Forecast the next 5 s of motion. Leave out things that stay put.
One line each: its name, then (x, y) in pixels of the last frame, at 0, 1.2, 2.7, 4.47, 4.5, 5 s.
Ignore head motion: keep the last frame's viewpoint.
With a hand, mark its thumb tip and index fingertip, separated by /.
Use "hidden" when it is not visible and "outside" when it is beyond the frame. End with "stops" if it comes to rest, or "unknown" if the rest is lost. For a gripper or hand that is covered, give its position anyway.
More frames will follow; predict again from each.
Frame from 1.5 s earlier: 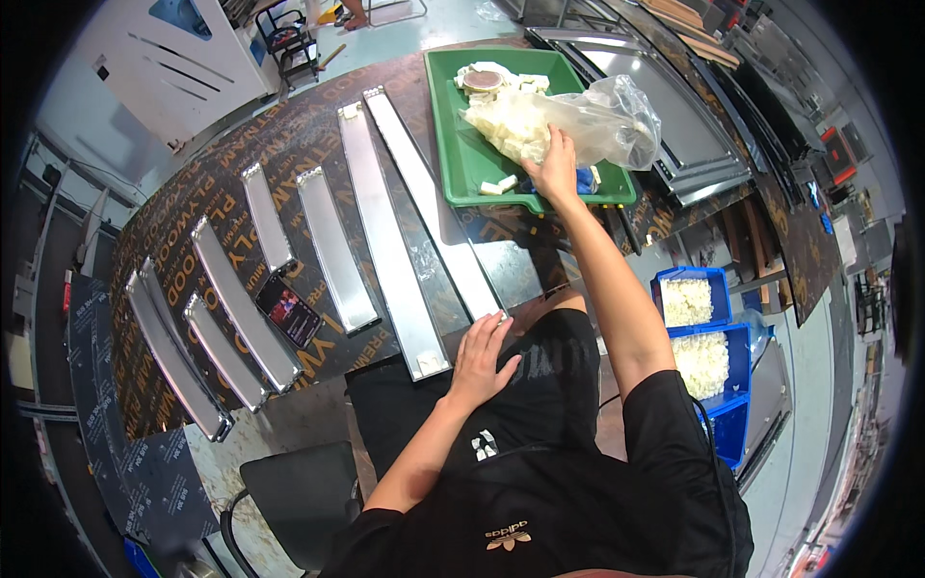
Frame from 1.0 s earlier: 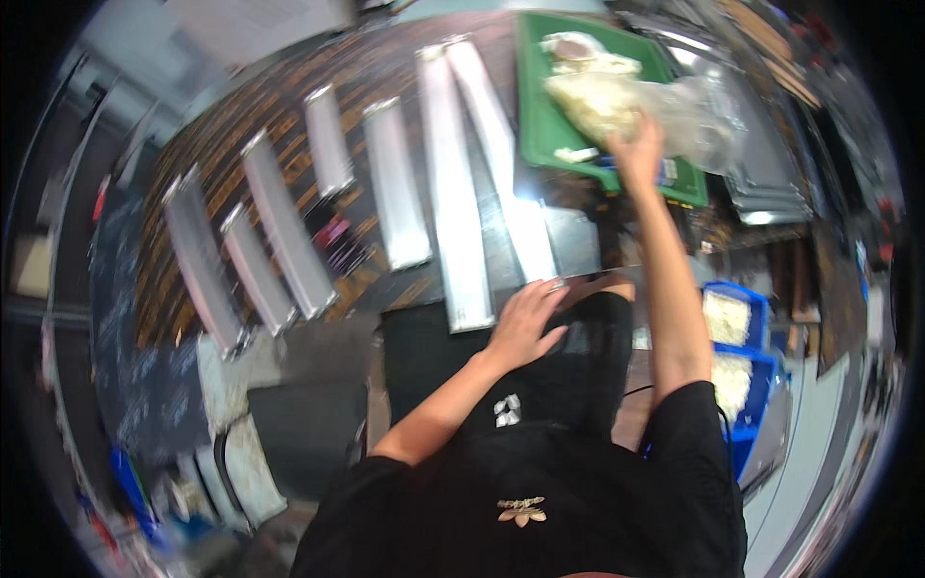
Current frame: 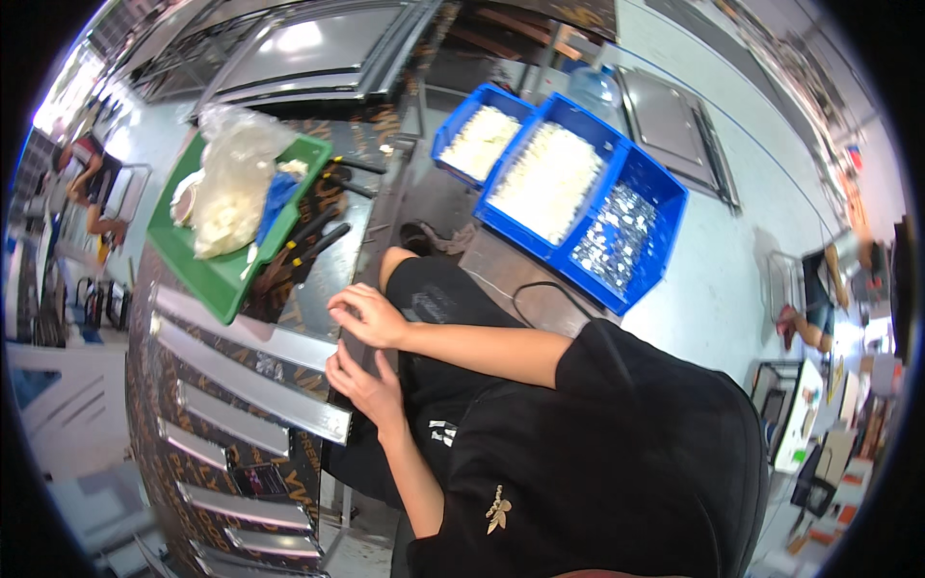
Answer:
left hand: (377, 354)/(340, 342) (366, 362)/(350, 348) (430, 322)/(415, 317) (344, 472)/(347, 476) (346, 473)/(349, 477) (351, 475)/(352, 480)
right hand: (335, 314)/(334, 307) (345, 316)/(344, 317) (324, 244)/(319, 268) (370, 264)/(375, 271) (374, 267)/(379, 273) (404, 276)/(411, 277)

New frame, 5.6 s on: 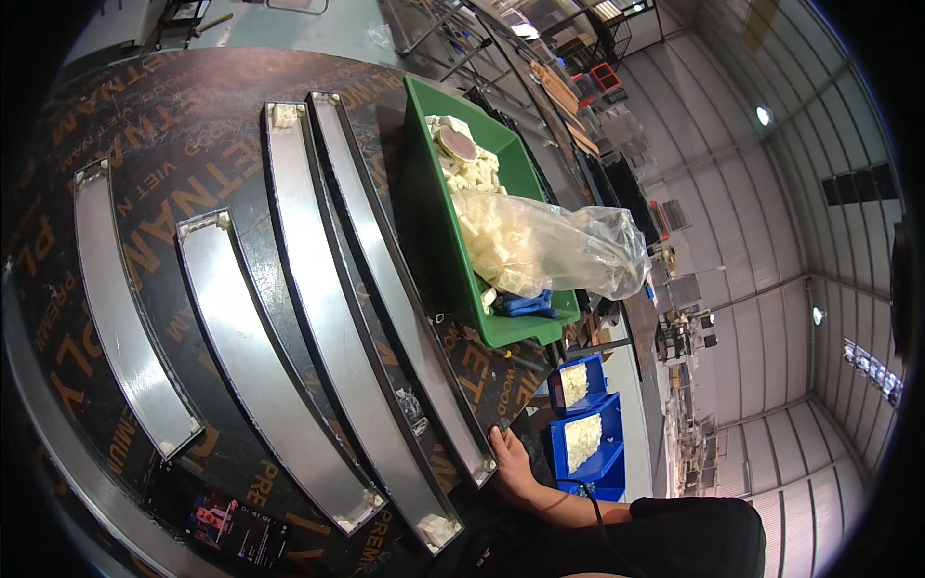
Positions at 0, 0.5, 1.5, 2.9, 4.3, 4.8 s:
small white plastic block: hidden hidden (527, 518) hidden (483, 512) (526, 514)
left hand: (180, 479)/(172, 481) (191, 506)/(179, 504) (532, 530)/(523, 504) (458, 548)/(497, 508) (467, 537)/(491, 500) (527, 517)/(523, 508)
right hand: (496, 429)/(488, 435) (492, 428)/(482, 430) (493, 412)/(444, 417) stops

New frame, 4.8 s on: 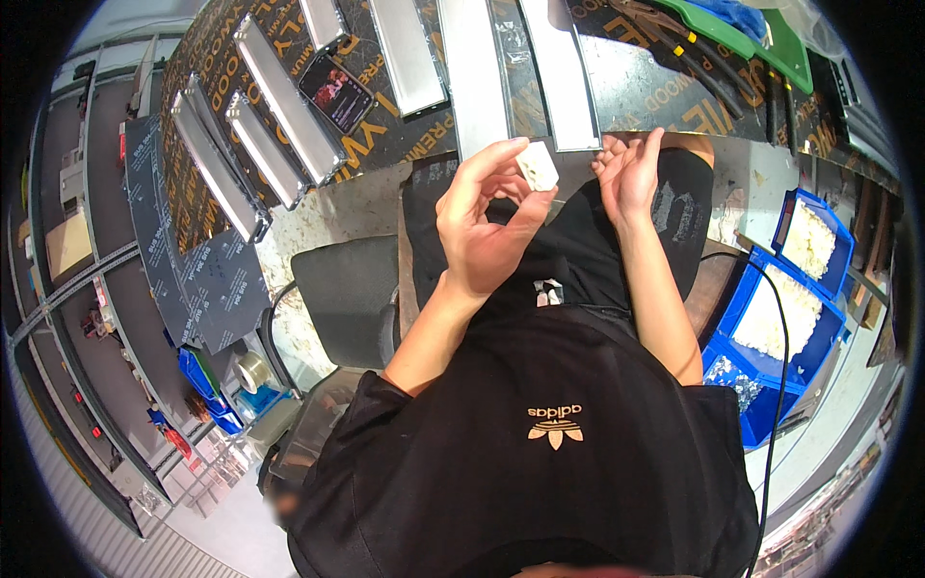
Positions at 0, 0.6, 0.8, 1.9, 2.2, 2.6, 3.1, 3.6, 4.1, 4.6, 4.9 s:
long silver channel with white end inserts: (470, 43) (470, 43) (470, 43) (470, 43) (473, 4) (481, 2) (471, 22) (476, 22) hidden hidden hidden
long silver metal channel cover: (552, 39) (552, 39) (552, 39) (552, 39) outside outside (504, 4) (490, 9) (487, 10) (359, 45) (219, 98)
small white plastic block: (536, 166) (385, 219) hidden hidden hidden hidden hidden hidden hidden hidden hidden
left hand: (551, 190)/(518, 136) (385, 217)/(389, 222) (390, 190)/(399, 197) (443, 176)/(455, 174) (502, 171)/(505, 180) (512, 170)/(517, 168) (499, 155)/(530, 163) (545, 165)/(539, 154) (530, 154)/(526, 134) (423, 182)/(423, 169) (278, 181)/(278, 175)
right hand: (664, 131)/(615, 126) (667, 132)/(628, 141) (667, 131)/(625, 135) (617, 131)/(579, 141) (569, 129)/(549, 158) (593, 154)/(590, 146) (585, 159)/(576, 146) (560, 167)/(588, 186) (633, 132)/(598, 169) (635, 132)/(595, 161) (616, 129)/(576, 159)

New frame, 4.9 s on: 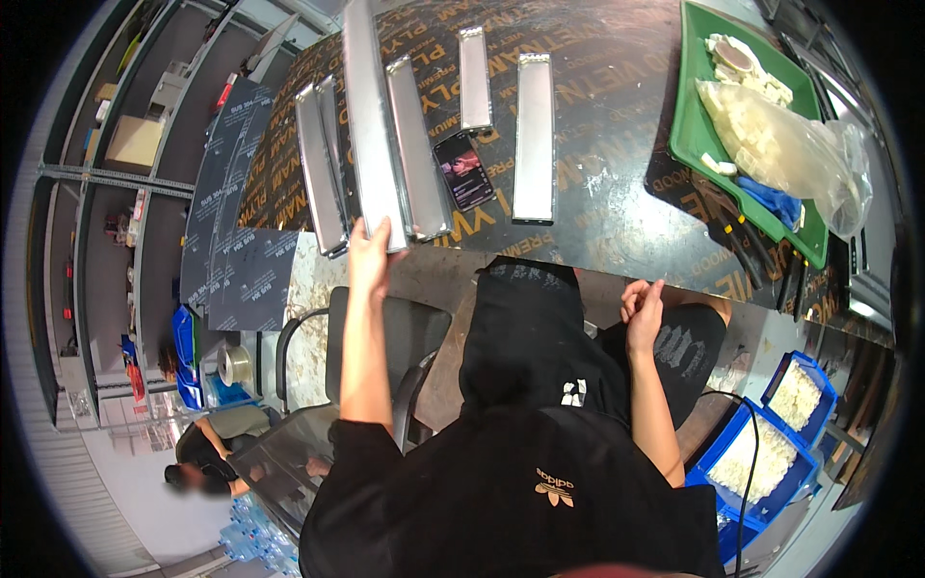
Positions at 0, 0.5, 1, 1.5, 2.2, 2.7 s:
long silver metal channel cover: (370, 118) (353, 140) stops
black smartphone: (464, 171) (464, 171) (460, 167) (460, 169) (475, 174) (618, 222)
left hand: (388, 218)/(387, 213) (365, 212)/(358, 216) (486, 188)/(426, 164) (488, 197)/(422, 162) (457, 220)/(427, 183) (623, 269)/(585, 209)
right hand: (664, 281)/(625, 298) (654, 280)/(618, 300) (649, 283)/(614, 302) (632, 282)/(600, 304) (628, 274)/(598, 296) (645, 312)/(664, 278)

